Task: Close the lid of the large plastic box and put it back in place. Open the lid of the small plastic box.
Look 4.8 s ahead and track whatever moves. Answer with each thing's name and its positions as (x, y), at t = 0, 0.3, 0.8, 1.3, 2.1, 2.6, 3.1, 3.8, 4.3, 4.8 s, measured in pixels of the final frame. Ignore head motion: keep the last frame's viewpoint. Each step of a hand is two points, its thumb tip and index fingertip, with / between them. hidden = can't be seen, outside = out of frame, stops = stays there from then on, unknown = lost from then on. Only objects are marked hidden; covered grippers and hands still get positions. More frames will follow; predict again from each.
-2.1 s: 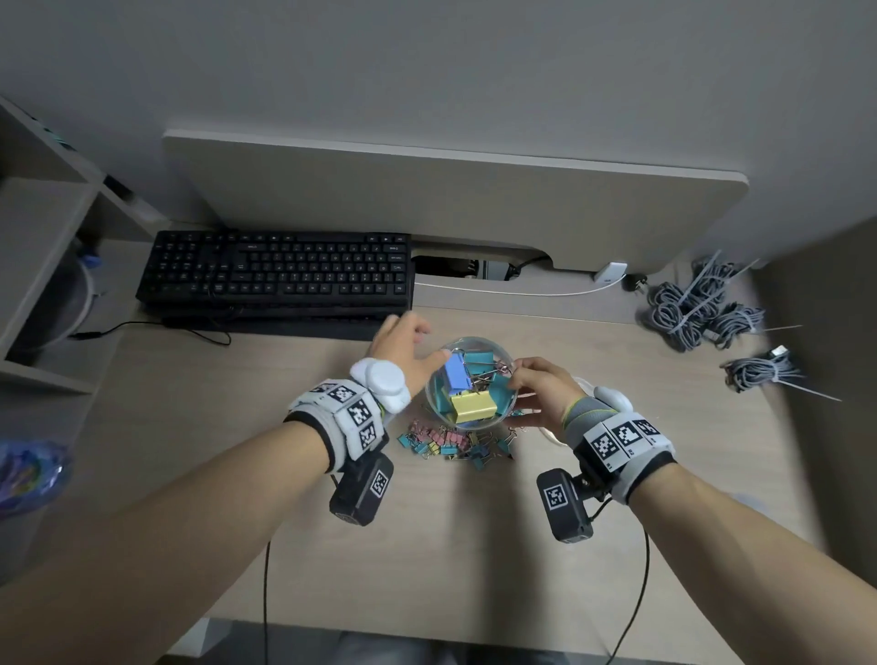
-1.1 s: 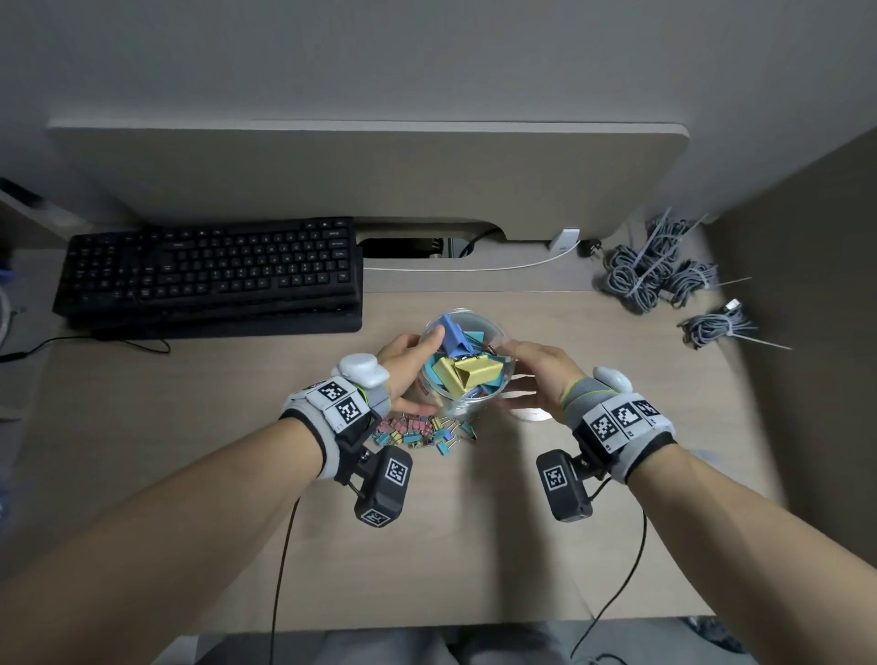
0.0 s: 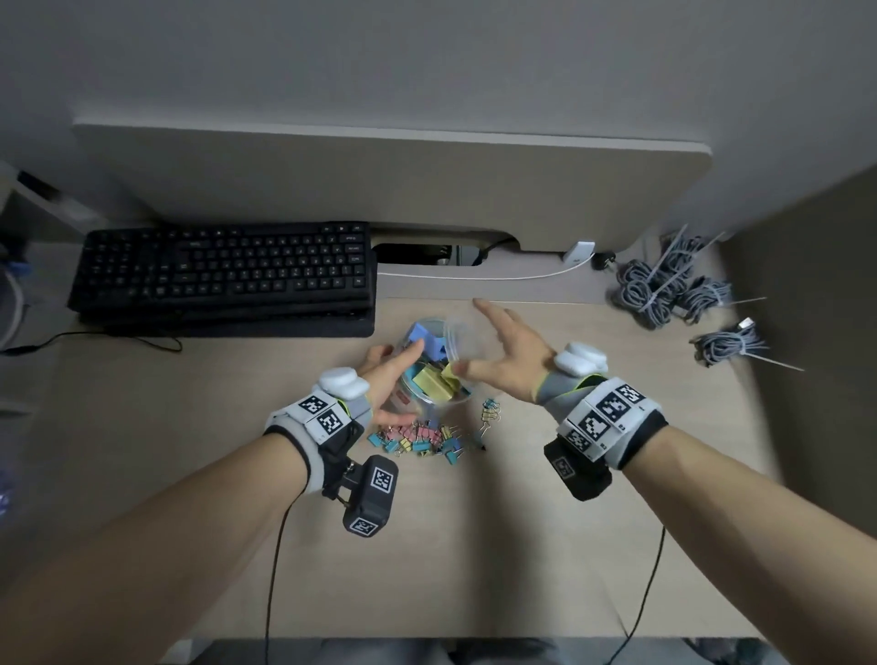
large clear plastic box: (430, 372) (432, 372) (416, 374) (418, 363) (444, 337) (562, 357) (620, 370) stops
large clear round lid: (463, 348) (447, 342) (428, 347) (435, 339) (472, 327) (582, 345) (634, 360) stops
small clear plastic box: hidden hidden hidden hidden hidden hidden hidden (588, 456) (462, 433) (412, 415)
small clear round lid: hidden hidden hidden hidden hidden hidden hidden (603, 451) (473, 430) hidden
large blue binder clip: (425, 341) (438, 336) (419, 340) (429, 330) (522, 335) (574, 338) (623, 363) (622, 371) stops
left hand: (431, 340)/(405, 344) (431, 316)/(434, 349) (392, 322)/(422, 364) (406, 316)/(417, 351) (422, 299)/(439, 326) (518, 346)/(511, 360) (548, 379)/(538, 378) (520, 463)/(518, 412) (464, 474)/(452, 424) (411, 451)/(401, 402)
right hand: (454, 363)/(475, 297) (431, 372)/(448, 294) (413, 392)/(426, 301) (412, 360)/(447, 291) (437, 324)/(488, 280) (556, 352)/(588, 308) (620, 367)/(668, 338) (583, 448)/(617, 448) (445, 425)/(469, 415) (522, 448)/(538, 426)

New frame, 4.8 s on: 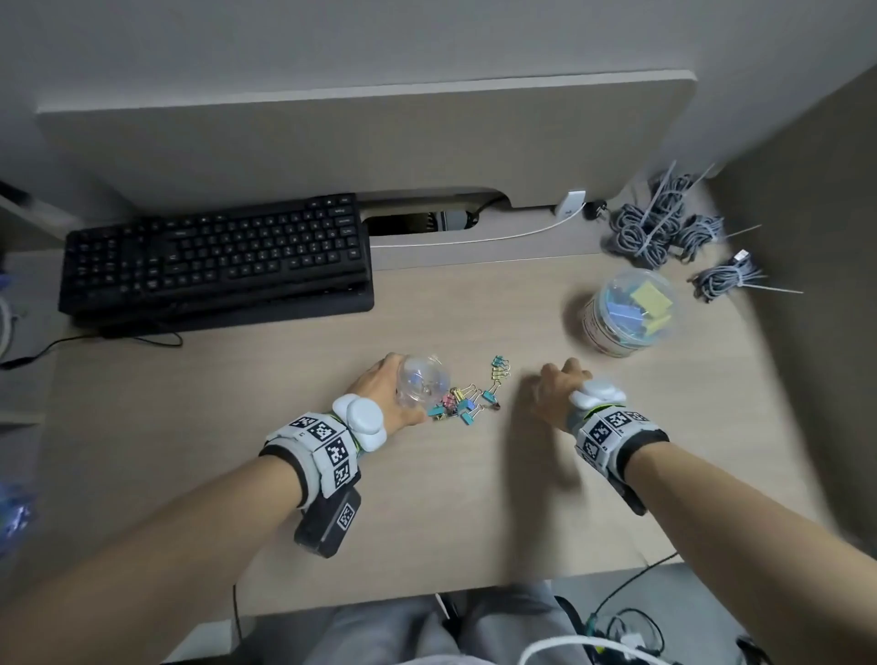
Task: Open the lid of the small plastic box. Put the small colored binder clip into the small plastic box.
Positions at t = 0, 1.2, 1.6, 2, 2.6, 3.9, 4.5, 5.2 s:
small clear plastic box: (422, 381) (372, 408) (401, 399) (396, 395) (373, 403) (375, 412) (372, 414) (400, 411)
bunch of small colored binder clips: (467, 398) (426, 400) (441, 397) (429, 409) (422, 401) (433, 407) (422, 403) (409, 402)
left hand: (426, 416)/(410, 371) (373, 439)/(358, 391) (399, 435)/(387, 384) (408, 422)/(384, 378) (377, 435)/(357, 389) (378, 444)/(358, 397) (377, 447)/(355, 398) (401, 445)/(381, 395)
right hand: (533, 402)/(545, 381) (450, 404)/(450, 390) (433, 385)/(424, 372) (400, 382)/(394, 373) (463, 408)/(459, 375) (461, 416)/(467, 394) (455, 419)/(443, 394) (413, 399)/(412, 396)

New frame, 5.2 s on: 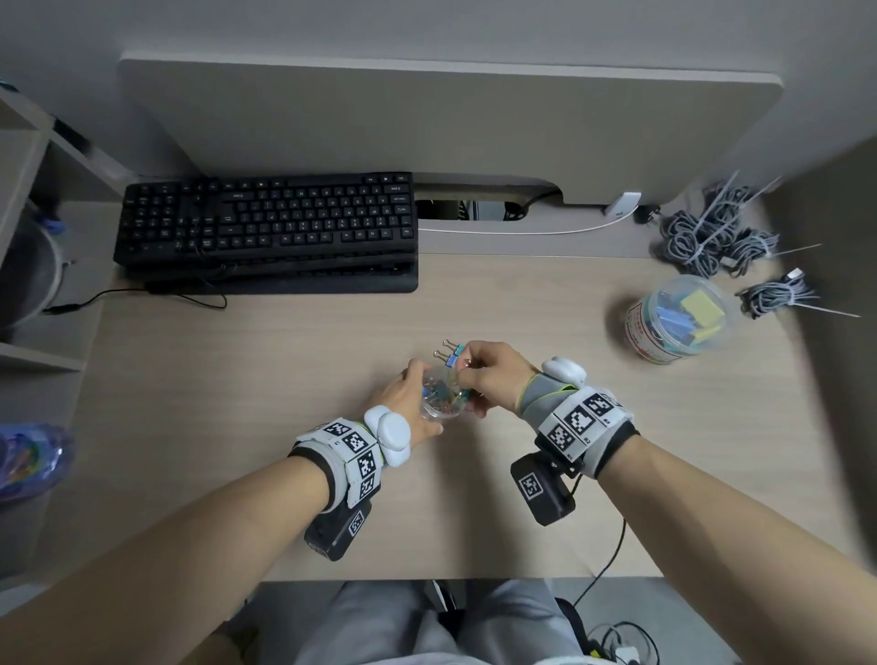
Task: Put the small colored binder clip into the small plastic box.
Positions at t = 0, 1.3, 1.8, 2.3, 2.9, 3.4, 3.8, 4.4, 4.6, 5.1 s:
small clear plastic box: (443, 392) (381, 390) (390, 390) (425, 374) (414, 374) (367, 382) (363, 384) (387, 386) (389, 385) (375, 394)
bunch of small colored binder clips: (459, 383) (430, 380) (429, 380) (440, 355) (417, 372) (420, 380) (424, 377) (449, 386) (447, 385) (433, 385)
left hand: (441, 426)/(424, 375) (383, 420)/(365, 376) (392, 421)/(374, 376) (428, 407)/(408, 362) (421, 400)/(399, 352) (371, 412)/(350, 367) (366, 412)/(348, 367) (384, 415)/(373, 366) (384, 416)/(375, 367) (372, 425)/(360, 377)
right hand: (461, 381)/(462, 377) (450, 401)/(447, 370) (463, 381)/(464, 378) (443, 361)/(431, 356) (424, 341)/(417, 347) (423, 383)/(441, 346) (442, 383)/(437, 353) (471, 365)/(467, 370) (451, 383)/(457, 364) (458, 378)/(444, 363)

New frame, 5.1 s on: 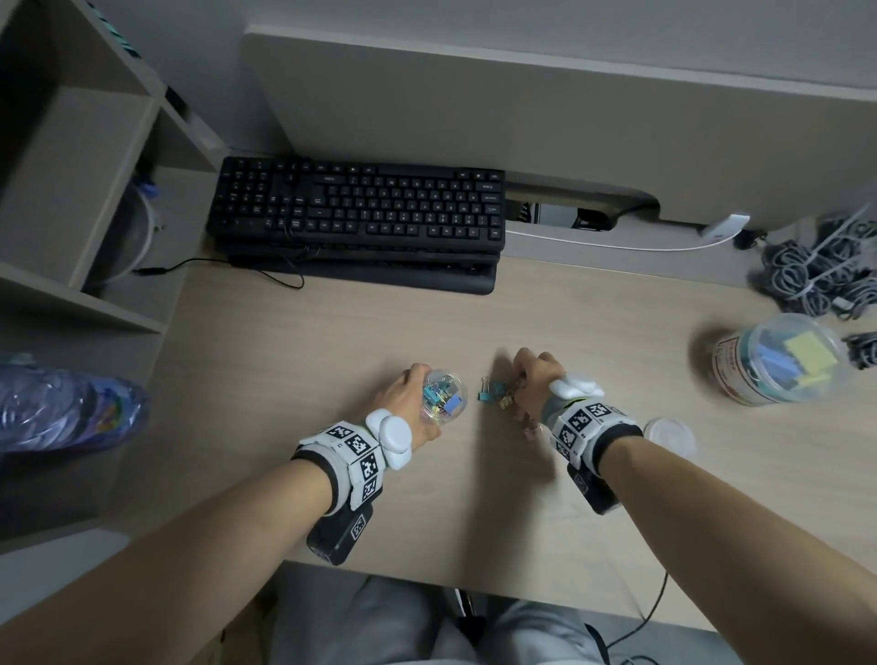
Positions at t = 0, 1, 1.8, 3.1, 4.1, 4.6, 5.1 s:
small clear plastic box: (443, 396) (488, 391) (458, 403) (453, 410) (475, 403) (473, 386) (440, 382)
bunch of small colored binder clips: (502, 395) (488, 392) (458, 404) (452, 411) (473, 404) (473, 386) (441, 382)
left hand: (438, 427)/(429, 376) (488, 423)/(474, 369) (458, 436)/(443, 388) (453, 443)/(438, 391) (475, 437)/(461, 386) (485, 420)/(462, 370) (445, 417)/(428, 365)
right hand: (530, 391)/(515, 374) (529, 355)/(514, 356) (524, 419)/(514, 391) (527, 420)/(534, 387) (527, 385)/(521, 381) (490, 361)/(488, 360) (510, 414)/(520, 388)

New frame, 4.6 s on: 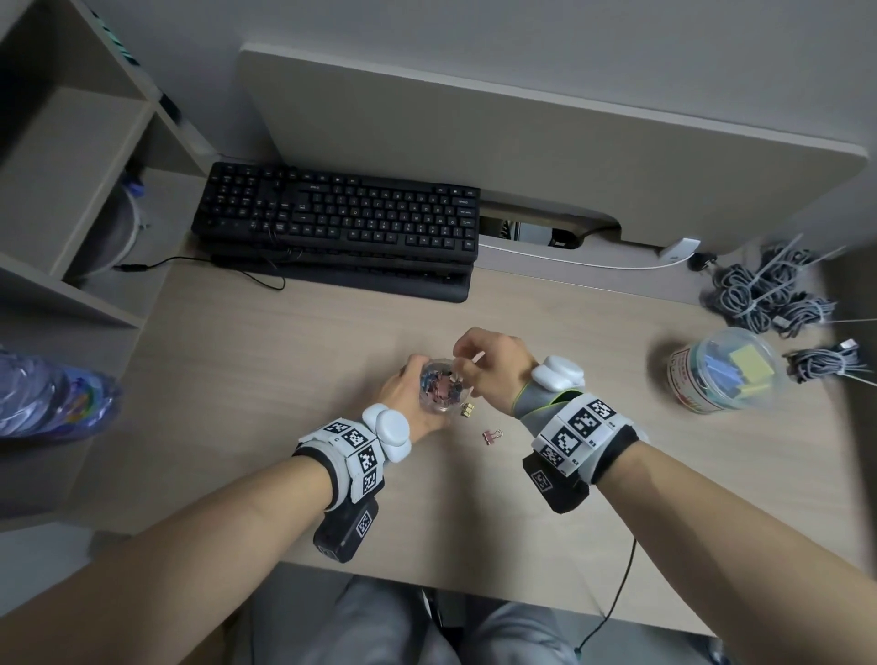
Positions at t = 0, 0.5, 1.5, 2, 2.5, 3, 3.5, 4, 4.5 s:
small clear plastic box: (443, 385) (412, 381) (388, 387) (408, 389) (432, 369) (421, 358) (379, 367) (417, 355) (458, 356)
bunch of small colored binder clips: (443, 385) (412, 381) (388, 387) (408, 389) (430, 368) (420, 358) (379, 367) (416, 354) (457, 357)
small teal binder clip: (458, 362) (458, 362) (458, 362) (458, 362) (458, 362) (458, 362) (453, 359) (428, 344) hidden
left hand: (452, 417)/(433, 370) (415, 414)/(401, 365) (391, 419)/(377, 372) (411, 421)/(398, 373) (452, 397)/(428, 361) (434, 392)/(412, 342) (387, 401)/(367, 355) (435, 387)/(415, 342) (471, 391)/(457, 341)
right hand: (458, 360)/(456, 359) (478, 414)/(488, 391) (470, 410)/(452, 389) (465, 378)/(463, 379) (442, 354)/(434, 345) (485, 338)/(460, 323) (465, 363)/(443, 346) (427, 355)/(433, 342) (465, 345)/(486, 336)

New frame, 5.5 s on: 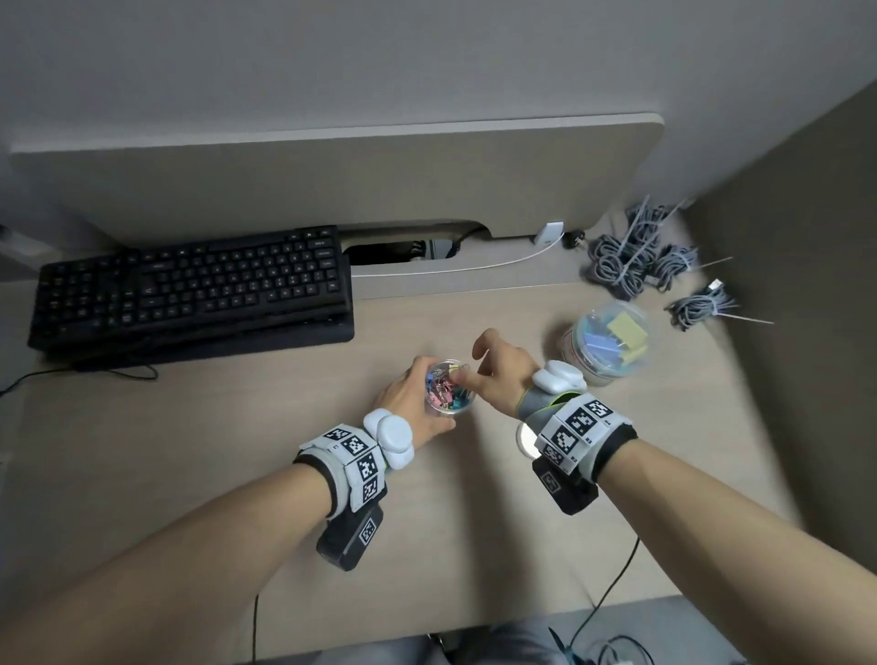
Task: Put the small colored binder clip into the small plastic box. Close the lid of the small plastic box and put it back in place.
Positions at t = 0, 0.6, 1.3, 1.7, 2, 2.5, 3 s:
small clear plastic box: (448, 388) (448, 391) (399, 389) (363, 396) (359, 394) (410, 384) (532, 406)
small clear round lid: (530, 439) (480, 417) (400, 382) (360, 395) (359, 390) (416, 384) (550, 409)
bunch of small colored binder clips: (447, 389) (448, 392) (399, 389) (365, 396) (359, 394) (410, 385) (533, 406)
left hand: (456, 423)/(441, 367) (455, 425)/(438, 372) (411, 429)/(396, 379) (374, 440)/(369, 383) (373, 438)/(371, 378) (420, 425)/(414, 372) (536, 436)/(527, 379)
right hand: (454, 371)/(477, 361) (522, 441)/(536, 412) (390, 407)/(399, 346) (363, 422)/(350, 371) (353, 401)/(368, 353) (406, 392)/(422, 344) (540, 362)/(552, 419)

